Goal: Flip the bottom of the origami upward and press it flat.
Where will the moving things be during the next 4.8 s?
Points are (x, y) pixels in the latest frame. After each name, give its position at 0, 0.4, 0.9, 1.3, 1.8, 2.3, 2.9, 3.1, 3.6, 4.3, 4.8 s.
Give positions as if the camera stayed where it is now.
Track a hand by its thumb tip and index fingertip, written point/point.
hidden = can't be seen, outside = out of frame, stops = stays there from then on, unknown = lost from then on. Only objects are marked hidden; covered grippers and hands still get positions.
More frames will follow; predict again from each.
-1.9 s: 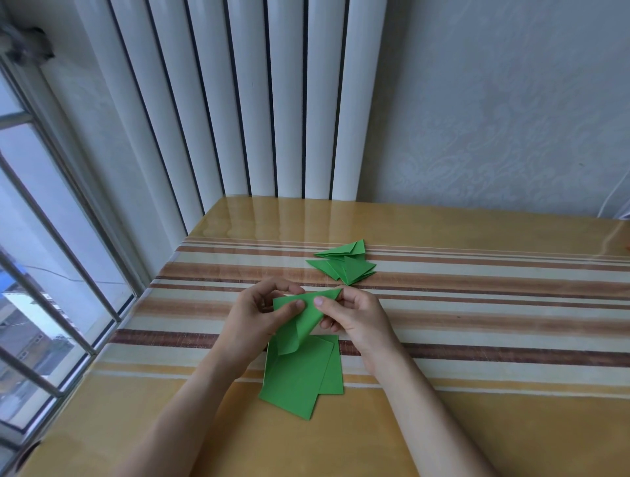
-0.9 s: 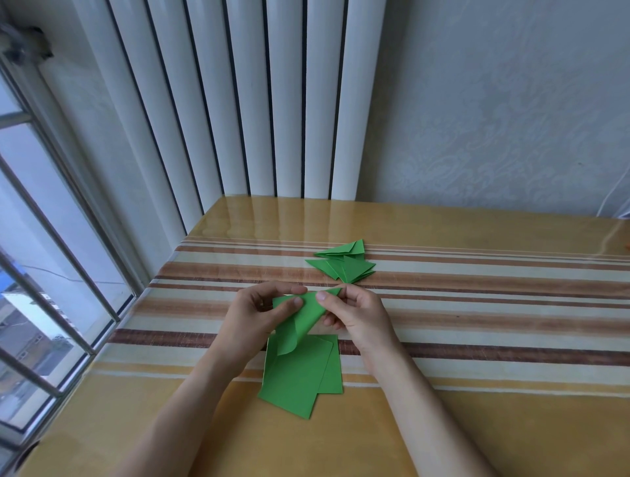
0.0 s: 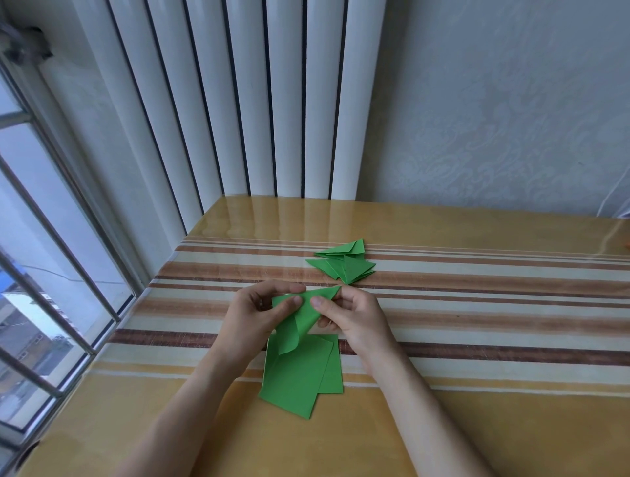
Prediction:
green folded origami paper: (299, 316) (297, 315) (296, 308) (298, 318) (305, 334) (303, 333) (312, 315) (320, 317) (301, 308) (304, 309) (311, 315)
left hand: (297, 299)/(302, 292) (296, 298)/(300, 290) (291, 295)/(292, 281) (291, 294)/(293, 294) (293, 288)/(292, 299) (300, 295)/(293, 310) (295, 299)/(293, 304) (311, 312)/(308, 318) (285, 291)/(286, 299) (280, 294)/(285, 290) (291, 294)/(291, 297)
right hand: (314, 301)/(314, 301) (307, 308)/(310, 300) (300, 317)/(304, 304) (312, 306)/(315, 298) (306, 308)/(308, 314) (305, 307)/(307, 315) (324, 288)/(325, 298) (318, 294)/(317, 294) (305, 311)/(306, 291) (316, 299)/(305, 284) (324, 300)/(305, 300)

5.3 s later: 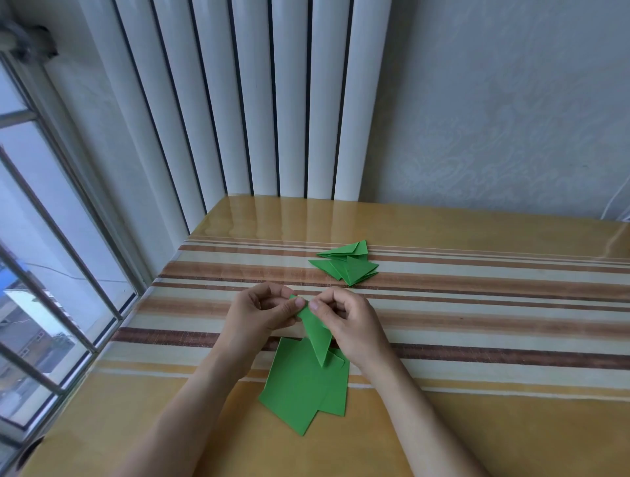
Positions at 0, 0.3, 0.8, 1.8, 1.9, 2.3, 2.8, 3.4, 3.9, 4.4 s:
green folded origami paper: (317, 331) (324, 339) (312, 319) (311, 326) (311, 326) (305, 328) (302, 313) (308, 300) (316, 321) (313, 325)
left hand: (304, 302)/(297, 300) (307, 304)/(308, 304) (290, 295)/(293, 297) (297, 300)/(300, 297) (296, 298)/(299, 295) (296, 297)/(301, 301) (304, 309)/(302, 295) (299, 296)/(307, 298) (308, 307)/(314, 288) (333, 352)/(327, 291)
right hand: (311, 301)/(310, 308) (309, 306)/(311, 312) (319, 300)/(318, 307) (309, 302)/(310, 309) (309, 302)/(312, 310) (307, 306)/(310, 314) (312, 301)/(311, 290) (327, 295)/(313, 292) (336, 297)/(324, 297) (323, 302)/(326, 296)

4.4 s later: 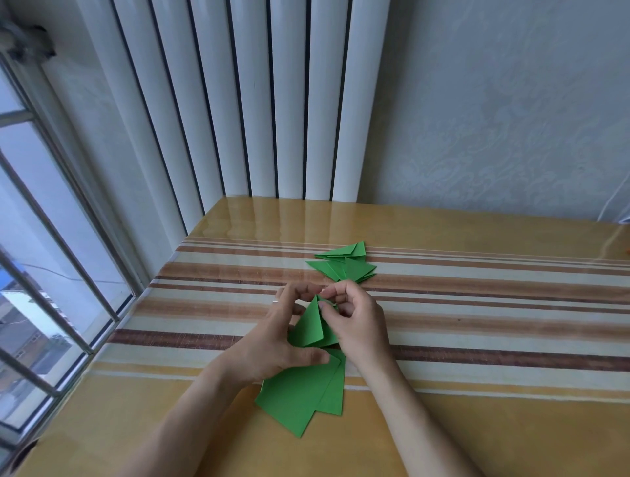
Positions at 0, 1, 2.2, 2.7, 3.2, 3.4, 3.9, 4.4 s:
green folded origami paper: (311, 327) (305, 344) (314, 334) (315, 321) (316, 319) (315, 318) (316, 320) (315, 327)
left hand: (331, 354)/(324, 292) (301, 308)/(303, 313) (293, 311)/(301, 306) (290, 303)/(290, 302) (298, 308)/(294, 306) (297, 309)/(293, 306) (298, 314)/(298, 311) (302, 314)/(301, 317)
right hand: (320, 303)/(324, 298) (310, 308)/(307, 301) (309, 310)/(309, 304) (325, 296)/(308, 303) (314, 298)/(322, 307) (313, 300)/(323, 305) (313, 299)/(314, 296) (308, 307)/(313, 312)

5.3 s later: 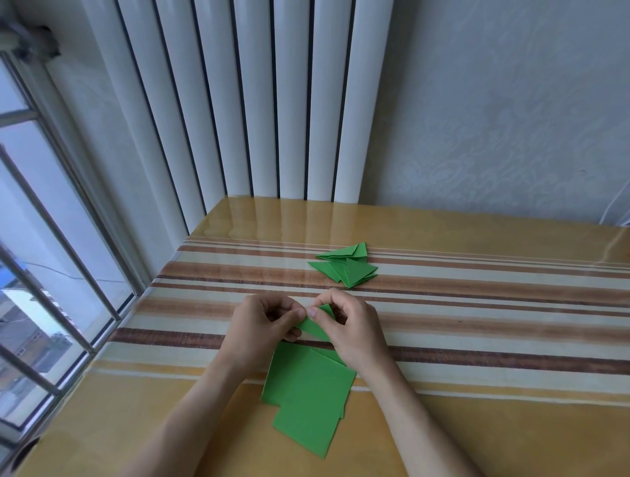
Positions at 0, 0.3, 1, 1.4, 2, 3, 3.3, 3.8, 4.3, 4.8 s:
green folded origami paper: (315, 326) (314, 324) (317, 322) (317, 318) (316, 295) (314, 314) (316, 321) (311, 323) (309, 318) (306, 309)
left hand: (301, 312)/(302, 318) (300, 313)/(303, 318) (301, 312)/(302, 319) (297, 309)/(299, 314) (289, 303)/(290, 307) (298, 301)/(296, 309) (301, 302)/(303, 307) (298, 297)/(299, 308) (295, 295)/(297, 303) (286, 290)/(290, 298)
right hand: (309, 309)/(313, 313) (311, 308)/(315, 314) (309, 311)/(313, 316) (320, 301)/(321, 310) (317, 302)/(316, 299) (318, 300)/(319, 301) (316, 301)/(315, 304) (312, 303)/(313, 307) (317, 302)/(316, 308) (326, 300)/(323, 306)

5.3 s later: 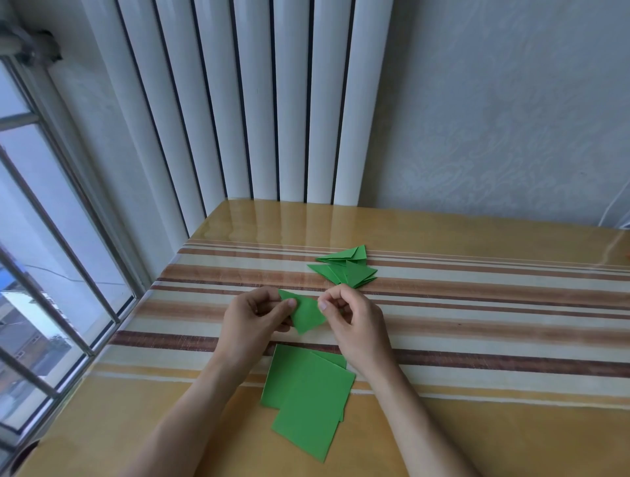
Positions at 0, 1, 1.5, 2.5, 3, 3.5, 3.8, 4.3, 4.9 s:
green folded origami paper: (304, 310) (299, 309) (312, 333) (304, 319) (295, 312) (297, 309) (300, 306) (304, 320) (303, 324)
left hand: (295, 303)/(285, 313) (284, 295)/(279, 309) (304, 313)/(304, 311) (291, 301)/(289, 283) (280, 296)/(270, 278) (278, 297)/(268, 279) (292, 301)/(282, 284) (301, 308)/(292, 294) (296, 302)/(292, 303)
right hand: (323, 303)/(323, 307) (327, 302)/(324, 309) (310, 309)/(312, 314) (317, 307)/(318, 311) (323, 305)/(323, 313) (330, 300)/(331, 308) (333, 299)/(333, 311) (313, 307)/(318, 316) (313, 309)/(315, 315)

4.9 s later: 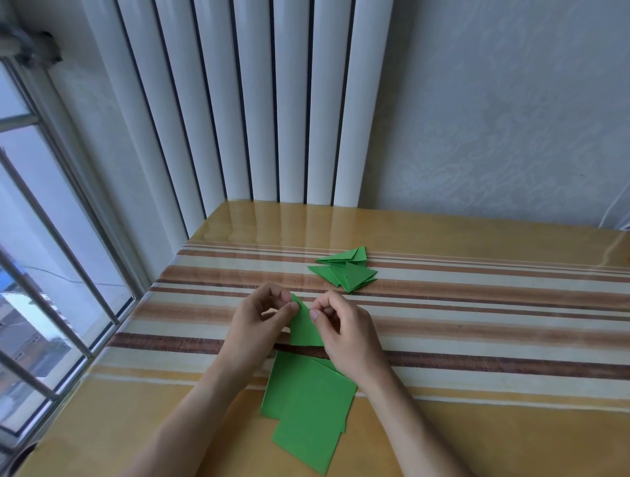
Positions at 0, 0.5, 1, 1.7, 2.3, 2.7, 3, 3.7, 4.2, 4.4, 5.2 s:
green folded origami paper: (303, 327) (297, 321) (295, 321) (314, 330) (309, 323) (308, 316) (311, 329) (309, 316) (301, 298) (298, 296) (300, 313)
left hand: (296, 304)/(292, 305) (295, 304)/(291, 307) (300, 302)/(299, 310) (300, 315)/(301, 316) (288, 309)/(293, 311) (285, 304)/(291, 306) (300, 315)/(301, 316) (293, 310)/(293, 308) (303, 309)/(302, 307) (295, 308)/(295, 325) (290, 302)/(284, 314)
right hand: (313, 311)/(315, 317) (312, 310)/(313, 320) (311, 313)/(313, 322) (312, 313)/(313, 316) (321, 310)/(320, 312) (335, 305)/(332, 309) (314, 312)/(314, 315) (334, 303)/(333, 309) (334, 296)/(333, 307) (325, 301)/(324, 313) (310, 311)/(308, 325)

